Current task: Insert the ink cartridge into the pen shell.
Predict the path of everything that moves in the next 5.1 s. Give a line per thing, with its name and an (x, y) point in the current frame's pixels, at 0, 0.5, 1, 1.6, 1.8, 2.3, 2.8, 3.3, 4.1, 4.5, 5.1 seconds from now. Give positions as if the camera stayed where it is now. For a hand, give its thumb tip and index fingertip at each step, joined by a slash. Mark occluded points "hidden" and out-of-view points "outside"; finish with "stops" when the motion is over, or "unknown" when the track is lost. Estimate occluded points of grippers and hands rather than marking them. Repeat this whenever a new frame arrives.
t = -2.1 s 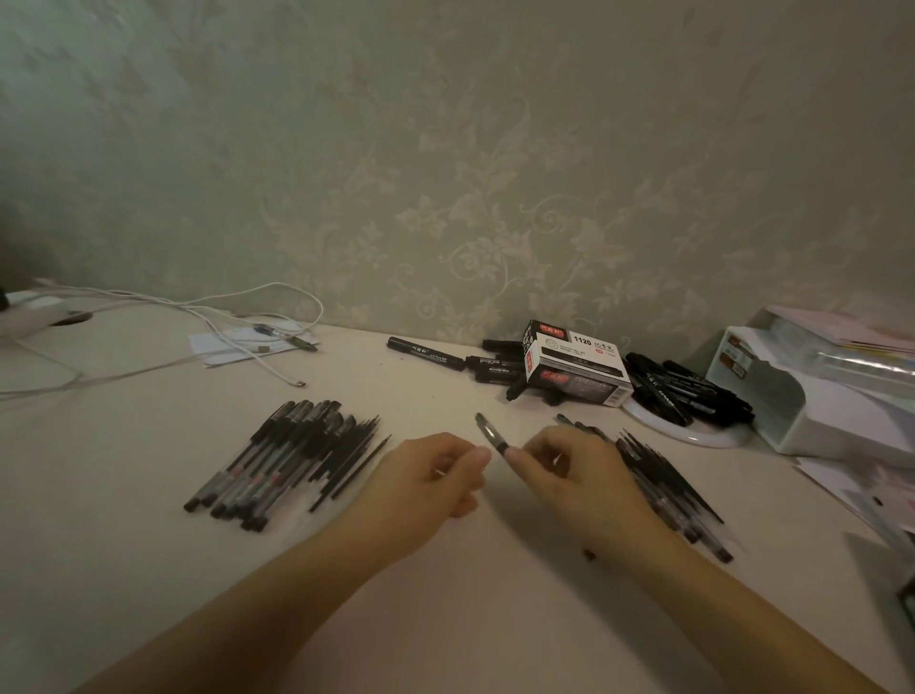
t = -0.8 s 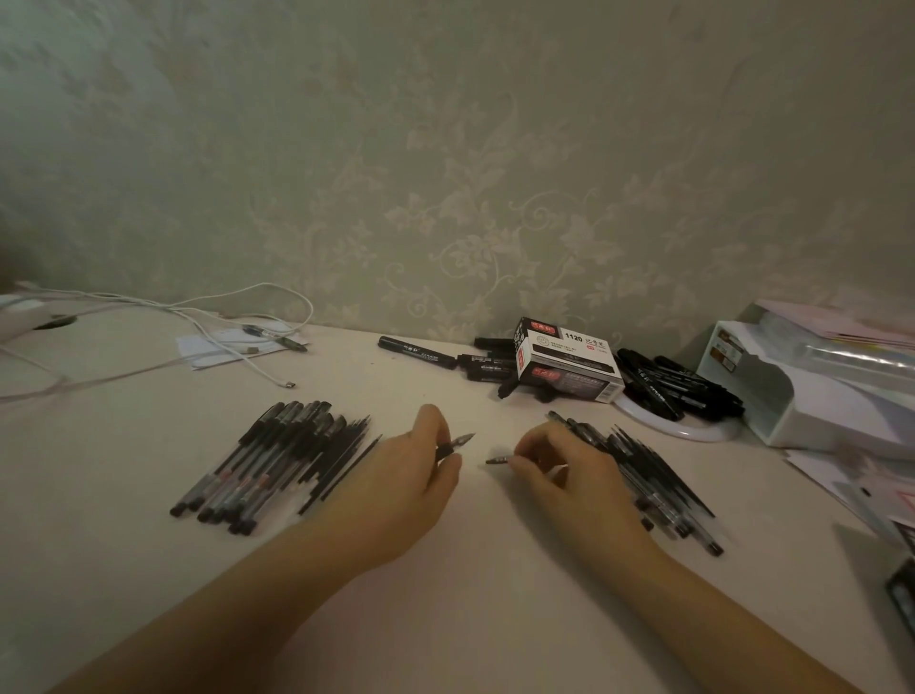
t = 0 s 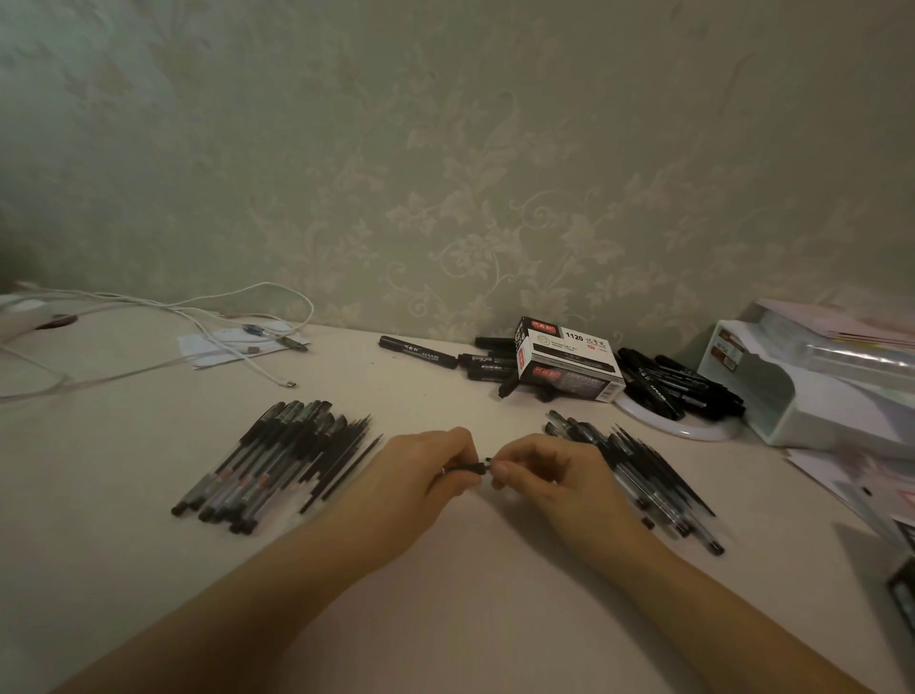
clear gel pen barrel with black grip: (457, 467) (457, 469) (455, 465) (459, 454) (458, 453) (459, 453) (454, 464) (446, 453) (353, 432) (399, 418) (440, 452)
silver cone pen tip: (489, 468) (487, 468) (488, 462) (512, 452) (509, 458) (501, 473) (493, 489) stops
thin black ink cartridge: hidden hidden hidden (489, 444) (488, 443) (490, 438) (514, 432) (619, 413) hidden hidden hidden
thin black ink cartridge: (350, 469) (350, 469) (350, 469) (350, 469) (350, 469) (350, 469) (350, 469) (350, 469) (370, 446) (430, 424) (547, 426)
left hand: (481, 469)/(478, 468) (483, 468)/(483, 471) (480, 464)/(481, 467) (461, 449)/(488, 440) (455, 450)/(486, 438) (460, 446)/(491, 430) (479, 452)/(516, 420) (461, 448)/(477, 419) (362, 440)/(344, 446) (420, 420)/(402, 437) (464, 437)/(483, 435)
right hand: (491, 466)/(487, 469) (488, 469)/(488, 466) (485, 464)/(487, 444) (509, 456)/(507, 451) (491, 482)/(483, 486) (487, 469)/(483, 464) (505, 443)/(486, 444) (615, 413)/(610, 420) (531, 445)/(526, 452) (501, 439)/(498, 442) (568, 408)/(551, 416)

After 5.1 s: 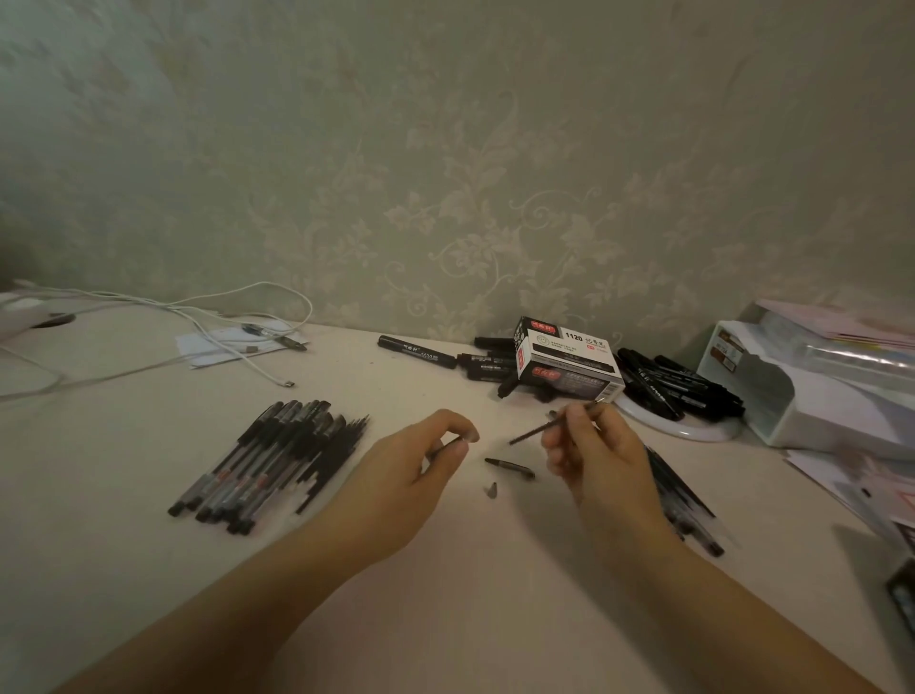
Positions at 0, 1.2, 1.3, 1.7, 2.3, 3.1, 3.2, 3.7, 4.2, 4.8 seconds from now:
clear gel pen barrel with black grip: (439, 452) (439, 462) (439, 463) (449, 474) (449, 473) (458, 475) (455, 471) (453, 469) (446, 466) (443, 472)
silver cone pen tip: (490, 489) (490, 489) (491, 483) (495, 459) (487, 465) (495, 468) (495, 465) (490, 463) (484, 460) (480, 469)
thin black ink cartridge: (546, 426) (482, 441) (484, 444) hidden hidden hidden hidden hidden hidden hidden
left hand: (463, 437)/(482, 435) (468, 450)/(486, 439) (469, 454)/(492, 444) (478, 469)/(501, 464) (479, 468)/(489, 467) (486, 474)/(501, 463) (483, 471)/(496, 461) (479, 463)/(492, 460) (473, 464)/(479, 459) (460, 466)/(483, 455)
right hand: (568, 408)/(550, 417) (475, 491)/(476, 473) (481, 491)/(482, 489) (495, 460)/(492, 453) (490, 473)/(487, 461) (493, 443)/(501, 495) (494, 443)/(493, 482) (489, 456)/(491, 483) (504, 443)/(500, 442) (494, 469)/(491, 466)

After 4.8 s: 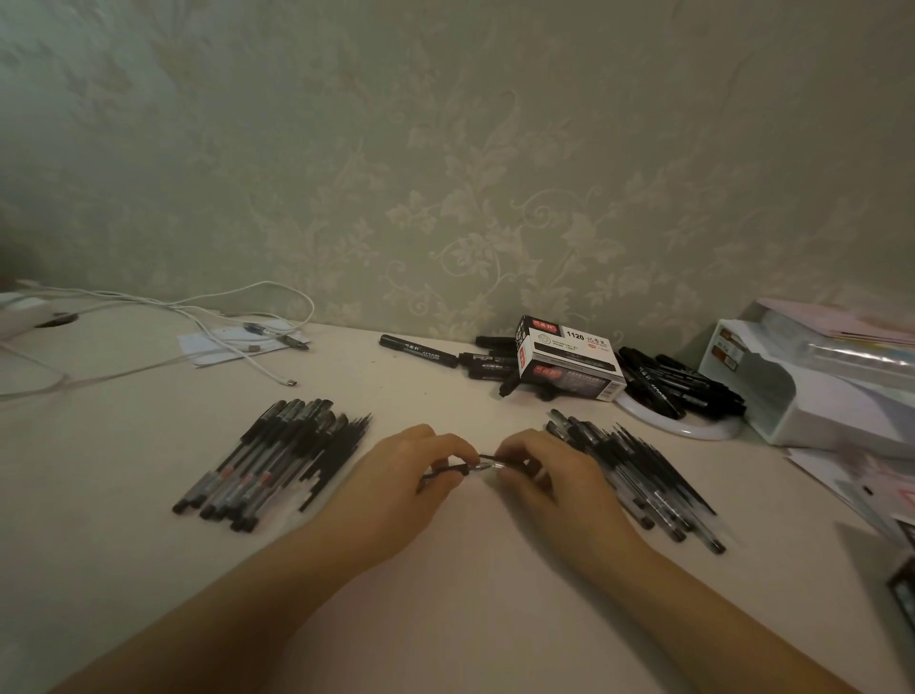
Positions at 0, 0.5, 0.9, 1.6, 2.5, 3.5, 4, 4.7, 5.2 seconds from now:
clear gel pen barrel with black grip: (446, 469) (448, 473) (455, 466) (466, 465) hidden (228, 457) stops
clear pen cap with black clip: (502, 461) (502, 465) (498, 464) (503, 464) hidden (273, 411) stops
clear gel pen barrel with black grip: (606, 484) (606, 484) (606, 484) (606, 484) (606, 484) (576, 457) (492, 469) (455, 472) (451, 467)
clear pen cap with black clip: (555, 431) (555, 431) (555, 431) (555, 431) (555, 431) (552, 437) (526, 412) (485, 459) (486, 456)
left hand: (463, 464)/(485, 453) (470, 477)/(462, 470) (472, 464)/(463, 468) (482, 462)/(472, 461) (280, 406)/(270, 414) (443, 456)/(445, 457) (477, 445)/(471, 455) (481, 467)/(485, 477) (492, 459)/(481, 455)
right hand: (496, 467)/(494, 465) (495, 473)/(483, 463) (494, 467)/(485, 461) (495, 466)/(485, 455) (502, 454)/(493, 441) (569, 443)/(576, 441) (507, 436)/(495, 444) (487, 454)/(483, 460) (494, 448)/(492, 454)

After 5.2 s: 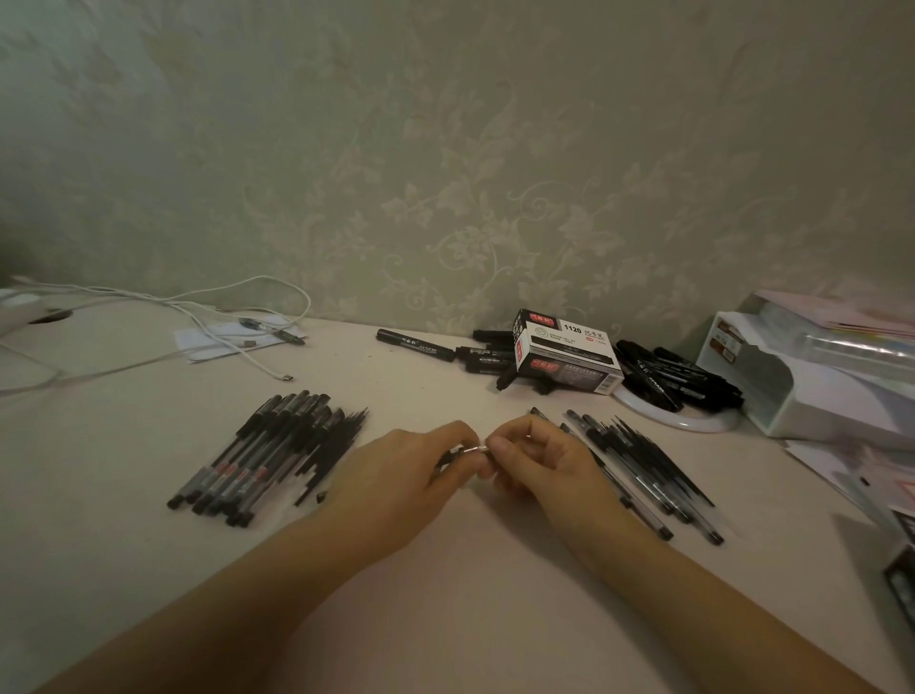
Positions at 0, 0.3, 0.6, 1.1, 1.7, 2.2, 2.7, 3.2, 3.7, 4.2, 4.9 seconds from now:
clear gel pen barrel with black grip: (446, 461) (435, 439) (438, 449) (450, 458) (456, 460) (454, 466) (452, 461) (453, 461) (451, 455) (453, 448) (460, 450)
clear pen cap with black clip: (482, 449) (502, 441) (495, 457) (496, 454) stops
silver cone pen tip: hidden (455, 426) (461, 437) (479, 451) (481, 461) (483, 463) (486, 453) (486, 456) (494, 466) (502, 476) (502, 476)
thin black ink cartridge: hidden hidden hidden hidden hidden hidden hidden hidden (480, 444) (484, 430) (514, 422)
left hand: (488, 453)/(478, 449) (452, 445)/(442, 440) (448, 445)/(447, 445) (472, 457)/(471, 450) (475, 455)/(483, 469) (478, 467)/(476, 464) (475, 458)/(476, 457) (478, 461)/(478, 459) (463, 453)/(486, 439) (463, 445)/(488, 429) (476, 448)/(503, 424)
right hand: (490, 442)/(489, 447) (505, 445)/(509, 439) (499, 462)/(507, 466) (485, 449)/(479, 457) (482, 461)/(479, 464) (487, 456)/(484, 457) (482, 458)/(481, 440) (486, 446)/(483, 448) (502, 447)/(508, 449) (497, 443)/(498, 438) (543, 402)/(530, 400)

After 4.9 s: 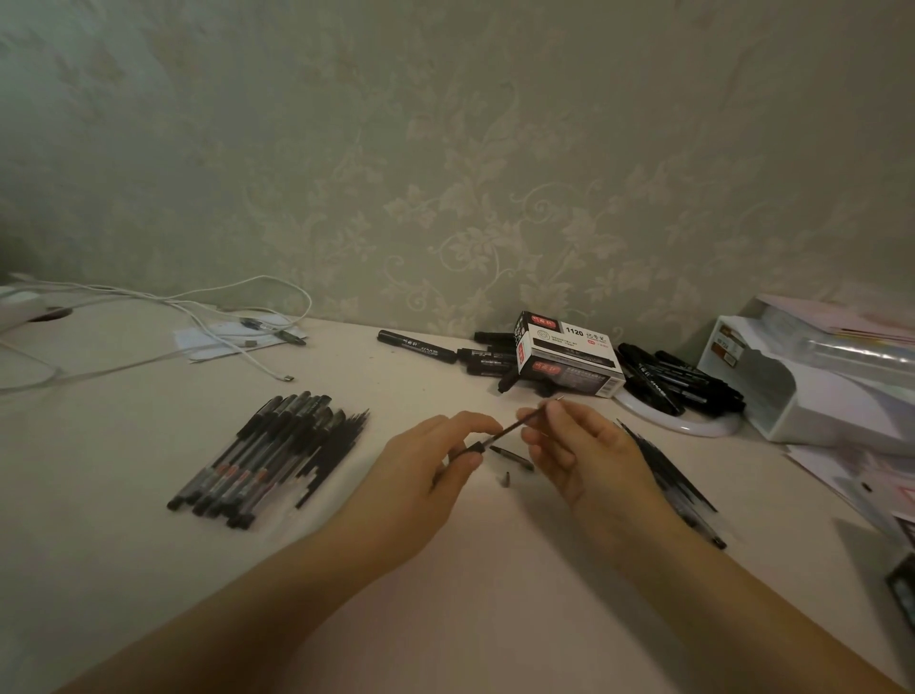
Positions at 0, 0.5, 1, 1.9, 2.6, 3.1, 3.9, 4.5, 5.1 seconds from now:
clear gel pen barrel with black grip: (463, 454) (460, 455) (457, 454) (344, 430) (412, 420) (447, 437) (462, 451) (454, 455) (447, 457)
thin black ink cartridge: (516, 425) (631, 411) (616, 429) hidden hidden hidden hidden hidden hidden
thin black ink cartridge: (327, 472) (327, 472) (327, 472) (353, 437) (448, 449) (530, 426) (549, 416) (518, 422) (479, 450)
left hand: (479, 452)/(506, 427) (471, 451)/(493, 424) (467, 449)/(487, 428) (345, 424)/(332, 435) (458, 409)/(464, 428) (471, 430)/(486, 440) (487, 445)/(508, 458) (488, 450)/(507, 458) (467, 454)/(483, 459)
right hand: (546, 405)/(532, 403) (607, 398)/(600, 400) (617, 435)/(617, 439) (524, 448)/(511, 440) (486, 451)/(476, 452) (540, 406)/(527, 416) (557, 399)/(541, 408) (498, 431)/(485, 438) (503, 470)/(500, 473)

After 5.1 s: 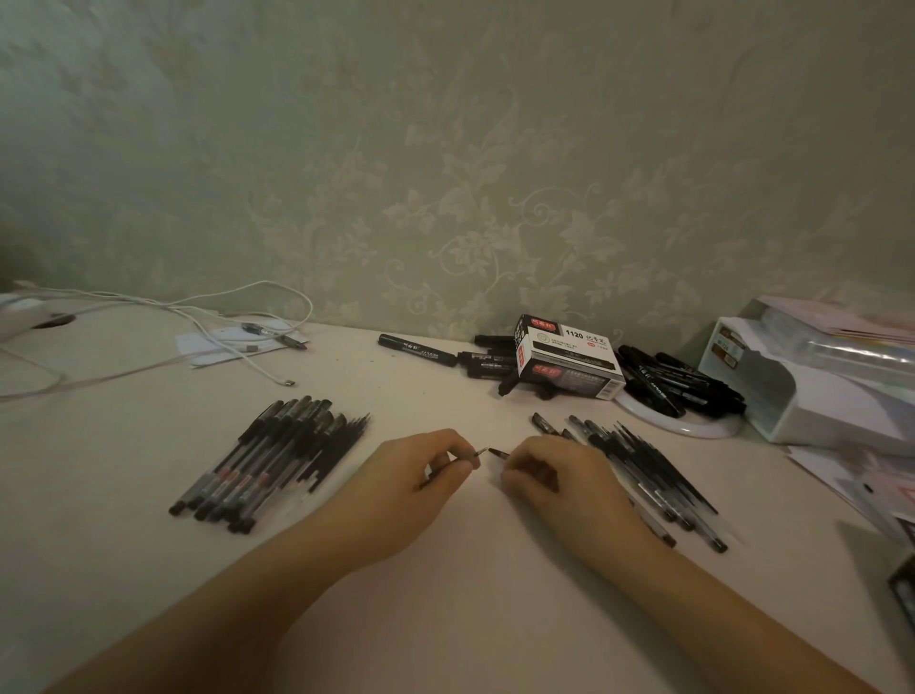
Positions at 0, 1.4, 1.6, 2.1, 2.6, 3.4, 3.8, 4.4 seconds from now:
clear pen cap with black clip: (499, 454) hidden hidden hidden hidden (494, 463) (494, 467) (485, 479)
silver cone pen tip: (506, 481) (487, 460) (490, 470) (490, 467) (490, 463) (481, 466) (481, 472) hidden
left hand: (467, 457)/(483, 463) (481, 464)/(492, 458) (484, 470)/(498, 463) (486, 470)/(496, 463) (483, 467)/(491, 459) (466, 469)/(475, 463) (469, 471)/(479, 466) (475, 476)/(484, 473)
right hand: (503, 473)/(501, 476) (487, 452)/(487, 466) (489, 454)/(494, 485) (488, 448)/(505, 492) (492, 447)/(491, 480) (498, 463)/(492, 460) (491, 472)/(482, 467) (483, 478)/(483, 475)

